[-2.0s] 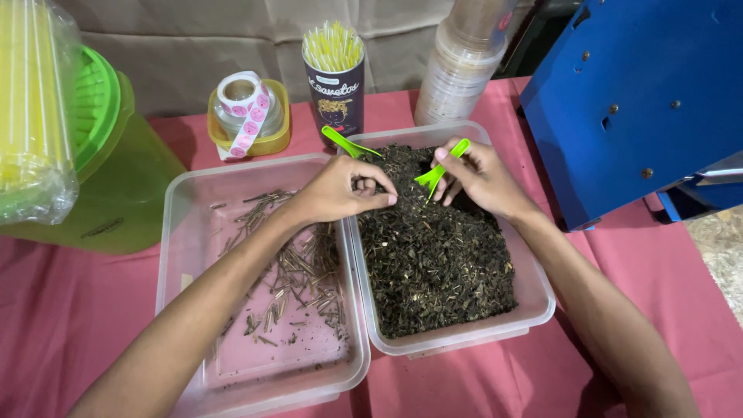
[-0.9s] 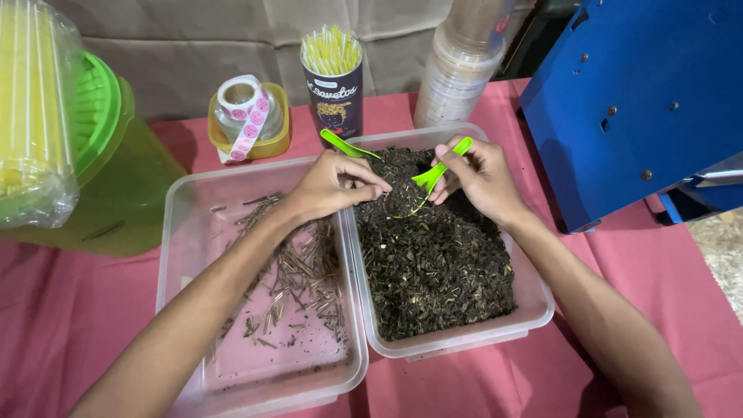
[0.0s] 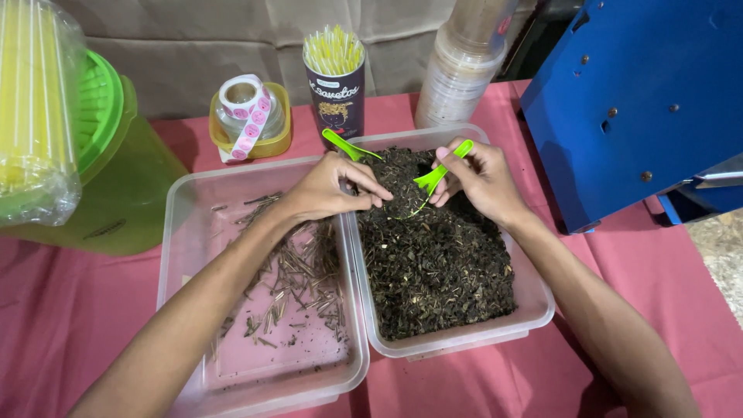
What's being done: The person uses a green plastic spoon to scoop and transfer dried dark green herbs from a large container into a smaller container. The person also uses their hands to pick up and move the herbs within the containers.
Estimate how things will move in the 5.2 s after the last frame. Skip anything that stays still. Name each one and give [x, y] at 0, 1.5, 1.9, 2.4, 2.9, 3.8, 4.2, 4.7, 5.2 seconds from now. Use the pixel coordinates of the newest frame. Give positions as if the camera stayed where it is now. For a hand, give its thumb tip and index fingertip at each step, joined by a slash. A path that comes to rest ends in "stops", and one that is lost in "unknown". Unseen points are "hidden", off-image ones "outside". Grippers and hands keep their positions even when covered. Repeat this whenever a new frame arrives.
green plastic spoon: [431, 179] [435, 167] stops
left hand: [380, 203]/[393, 196] [390, 198]/[390, 171] [391, 195]/[386, 178] [391, 196]/[389, 178] [390, 190]/[396, 169] [389, 196]/[386, 183] [374, 204]/[378, 194] [378, 196]/[380, 191] [385, 178]/[382, 184]
right hand: [437, 149]/[433, 169] [453, 140]/[441, 155] [452, 139]/[441, 152] [451, 140]/[440, 153] [451, 140]/[440, 154] [461, 136]/[447, 146] [461, 137]/[448, 147] [461, 141]/[447, 150] [455, 147]/[443, 154]

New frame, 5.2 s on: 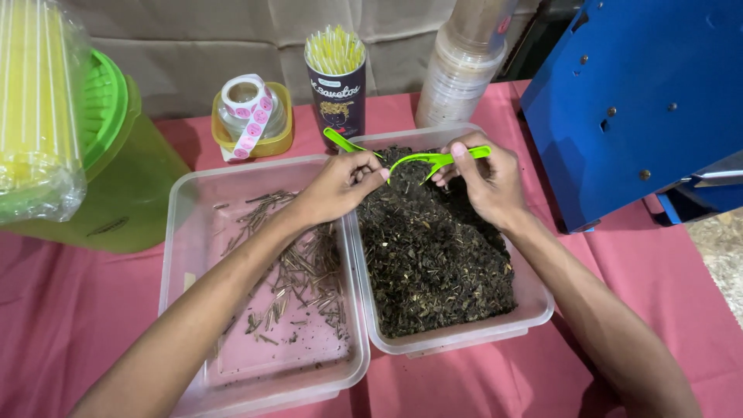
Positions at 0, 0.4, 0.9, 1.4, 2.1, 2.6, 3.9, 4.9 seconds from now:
left hand: [386, 176]/[383, 183] [391, 188]/[383, 190] [397, 195]/[402, 183] [388, 185]/[391, 174] [386, 193]/[396, 181] [390, 189]/[398, 177] [390, 179]/[388, 180] [391, 184]/[389, 186]

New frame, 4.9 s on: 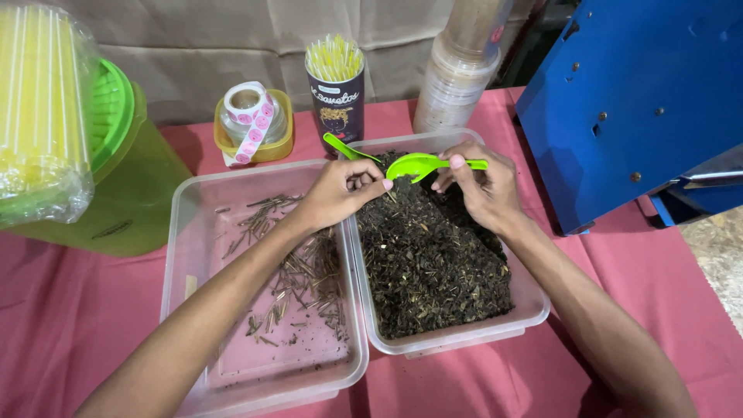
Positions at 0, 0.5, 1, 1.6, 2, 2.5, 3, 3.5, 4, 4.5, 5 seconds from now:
green plastic spoon: [433, 164] [440, 156] [428, 170] [353, 203] [351, 194] [401, 191] [399, 215] [422, 210] [465, 182] [444, 162] [398, 260]
left hand: [389, 187]/[387, 189] [387, 182]/[387, 183] [390, 183]/[388, 185] [321, 231]/[314, 230] [322, 215]/[321, 216] [356, 196]/[364, 199] [360, 203]/[362, 204] stops
right hand: [456, 157]/[440, 160] [468, 149]/[452, 150] [447, 157]/[436, 167] [357, 181]/[360, 193] [356, 173]/[355, 181] [428, 195]/[396, 184] [413, 228]/[387, 210] [435, 221]/[409, 203] [481, 197]/[451, 169] [448, 159]/[453, 147] [405, 264]/[389, 262]

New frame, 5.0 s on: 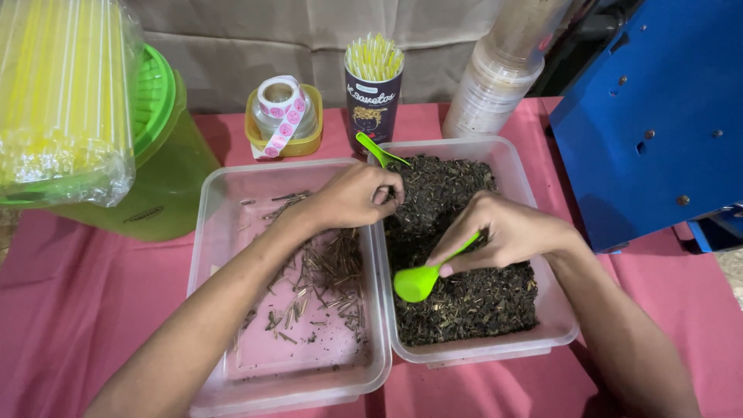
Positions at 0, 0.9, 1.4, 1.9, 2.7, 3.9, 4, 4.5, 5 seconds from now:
green plastic spoon: [433, 269] [489, 178] [479, 181] [427, 239] [505, 156] [483, 191] [480, 191] [468, 168] [462, 173]
left hand: [395, 208]/[398, 207] [396, 202]/[401, 200] [397, 206]/[399, 202] [398, 203]/[405, 193] [400, 201]/[407, 195] [397, 203]/[407, 200] [398, 204]/[406, 200] [407, 208]/[417, 173] [415, 198]/[427, 186]
right hand: [440, 274]/[424, 271] [495, 190]/[486, 170] [487, 191]/[482, 175] [438, 240]/[419, 236] [505, 169]/[499, 146] [480, 184]/[482, 185] [478, 178]/[479, 182] [476, 149]/[477, 157] [471, 161]/[472, 167]

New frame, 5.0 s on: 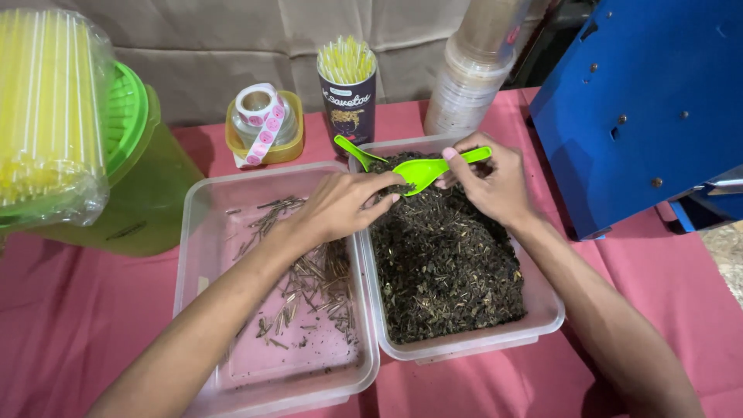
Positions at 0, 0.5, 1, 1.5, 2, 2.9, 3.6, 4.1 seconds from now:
green plastic spoon: [437, 168] [432, 176] [431, 178] [435, 171] [459, 156] [434, 193] [451, 175] [448, 169]
left hand: [393, 196]/[405, 184] [391, 198]/[401, 190] [389, 200]/[401, 193] [381, 208]/[392, 193] [378, 228]/[367, 224] [378, 219]/[375, 214] [424, 208]/[415, 205] [410, 197]/[417, 177]
right hand: [444, 155]/[446, 161] [437, 162]/[438, 168] [436, 163]/[438, 170] [443, 154]/[444, 162] [465, 151]/[470, 149] [426, 181]/[425, 193] [452, 147]/[449, 162] [450, 143]/[445, 158]

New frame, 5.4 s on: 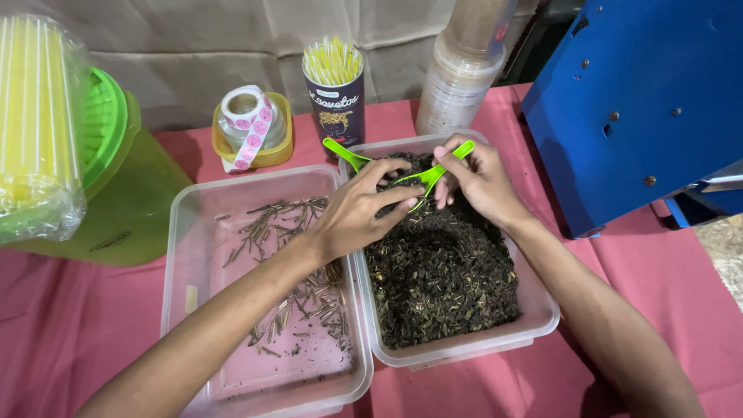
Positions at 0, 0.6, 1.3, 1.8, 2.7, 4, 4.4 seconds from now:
green plastic spoon: [431, 176] [432, 176] [436, 171] [459, 162] [431, 184] [439, 171] [437, 172]
left hand: [413, 205]/[422, 195] [412, 211]/[421, 202] [403, 189]/[410, 185] [392, 185]/[400, 175] [417, 217]/[426, 195] [410, 206]/[412, 195] [417, 215]/[418, 202]
right hand: [437, 151]/[432, 162] [438, 151]/[433, 163] [447, 145]/[440, 158] [481, 128]/[471, 146] [435, 159]/[432, 174] [453, 142]/[444, 154] [452, 144]/[442, 156]

